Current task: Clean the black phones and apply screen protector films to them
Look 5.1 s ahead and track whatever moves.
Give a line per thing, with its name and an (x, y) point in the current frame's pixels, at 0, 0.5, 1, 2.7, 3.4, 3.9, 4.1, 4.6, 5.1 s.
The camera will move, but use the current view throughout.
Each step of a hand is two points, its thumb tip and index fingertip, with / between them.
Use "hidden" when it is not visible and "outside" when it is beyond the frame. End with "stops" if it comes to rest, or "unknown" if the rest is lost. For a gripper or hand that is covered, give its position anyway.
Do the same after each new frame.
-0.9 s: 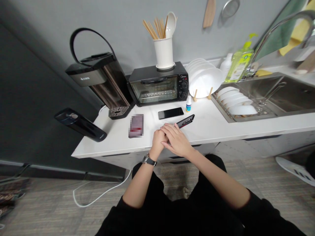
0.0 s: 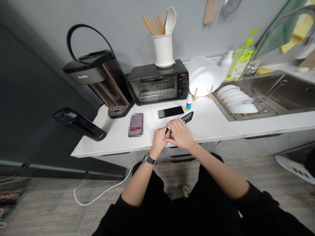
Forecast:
light gray cleaning cloth: (171, 125) (188, 117) (178, 121) (175, 122) (187, 114) (173, 122) (180, 119) (187, 116) (173, 121)
right hand: (162, 139)/(165, 125) (178, 121)/(186, 112) (155, 145)/(160, 128) (163, 132)/(160, 122) (177, 118)/(183, 114) (160, 139)/(164, 128) (169, 133)/(172, 125) (180, 114)/(182, 117) (158, 138)/(157, 126)

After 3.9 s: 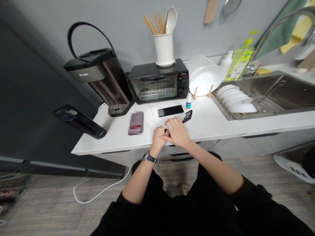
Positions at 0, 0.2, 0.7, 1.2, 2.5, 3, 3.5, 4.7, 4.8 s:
light gray cleaning cloth: (173, 121) (179, 117) (187, 114) (173, 120) (172, 120) (185, 117) (171, 122) (168, 125) (169, 125)
right hand: (160, 137)/(164, 126) (169, 131)/(172, 124) (180, 113)/(182, 116) (158, 136)/(157, 125) (161, 137)/(163, 125) (176, 119)/(181, 112) (160, 135)/(161, 124) (160, 140)/(161, 126) (164, 138)/(163, 124)

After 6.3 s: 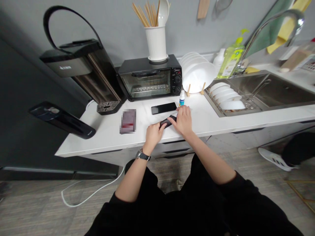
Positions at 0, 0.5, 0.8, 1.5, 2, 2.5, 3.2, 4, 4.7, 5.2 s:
light gray cleaning cloth: (177, 114) (163, 123) (180, 113) (162, 124) (178, 115) (160, 124) (170, 117) (163, 121) (169, 119) (162, 124)
right hand: (167, 117)/(175, 110) (157, 139)/(158, 123) (169, 120)/(176, 112) (155, 138)/(158, 122) (165, 120)/(175, 110) (150, 140)/(154, 122) (156, 129)/(163, 116) (154, 134)/(160, 119) (161, 129)/(164, 119) (159, 118)/(165, 121)

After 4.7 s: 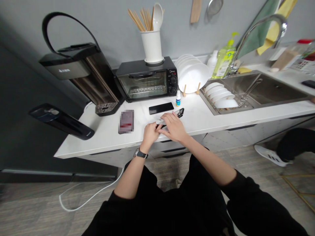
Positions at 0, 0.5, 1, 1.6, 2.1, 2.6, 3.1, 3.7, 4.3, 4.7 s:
black smartphone: (170, 119) (172, 119) (170, 118) (168, 120) (172, 117) (160, 115) (168, 116) (166, 119) (166, 118) (166, 115)
light gray cleaning cloth: (165, 118) (159, 124) (158, 122) (174, 114) (159, 122) (196, 110) (171, 98) (160, 110) (160, 112) (164, 104)
left hand: (161, 124)/(161, 130) (158, 128)/(159, 130) (159, 125)/(160, 127) (162, 123)/(159, 130) (160, 126)/(159, 130) (156, 115)/(154, 116) (168, 118)/(168, 120) stops
right hand: (158, 128)/(160, 119) (156, 117)/(161, 121) (156, 115)/(162, 118) (173, 106)/(177, 111) (160, 115)/(164, 120) (196, 104)/(193, 105) (178, 91)/(169, 101) (155, 108)/(159, 109) (155, 106)/(159, 109) (166, 94)/(168, 103)

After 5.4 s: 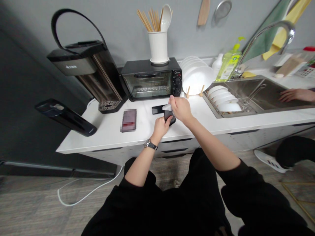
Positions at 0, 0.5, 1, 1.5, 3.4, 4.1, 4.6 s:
light gray cleaning cloth: (168, 107) (163, 113) (162, 115) (167, 107) (163, 113) (165, 110) (164, 113)
right hand: (171, 94)/(170, 105) (161, 101)/(164, 108) (157, 106)/(161, 111) (167, 94)/(168, 104) (157, 107)/(159, 108) (164, 97)/(166, 104) (159, 104)/(162, 109)

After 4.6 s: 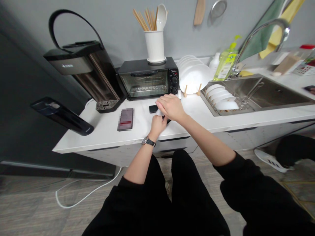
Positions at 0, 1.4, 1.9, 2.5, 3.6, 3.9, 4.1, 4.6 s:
black smartphone: (166, 117) (173, 116) (173, 116) (174, 115) (170, 117) (171, 117) (172, 117) (175, 116)
light gray cleaning cloth: (160, 111) (168, 116) (167, 117) (170, 115) (182, 107) (167, 118) (179, 109) (169, 116)
left hand: (168, 115)/(168, 118) (164, 123)/(167, 121) (164, 122)/(166, 124) (165, 123)/(167, 124) (168, 120)/(169, 121) unknown
right hand: (155, 102)/(158, 107) (154, 127)/(154, 116) (155, 127)/(156, 116) (153, 131)/(155, 117) (162, 121)/(167, 111) (156, 130)/(158, 115) (170, 112)/(174, 107) (159, 125)/(162, 117)

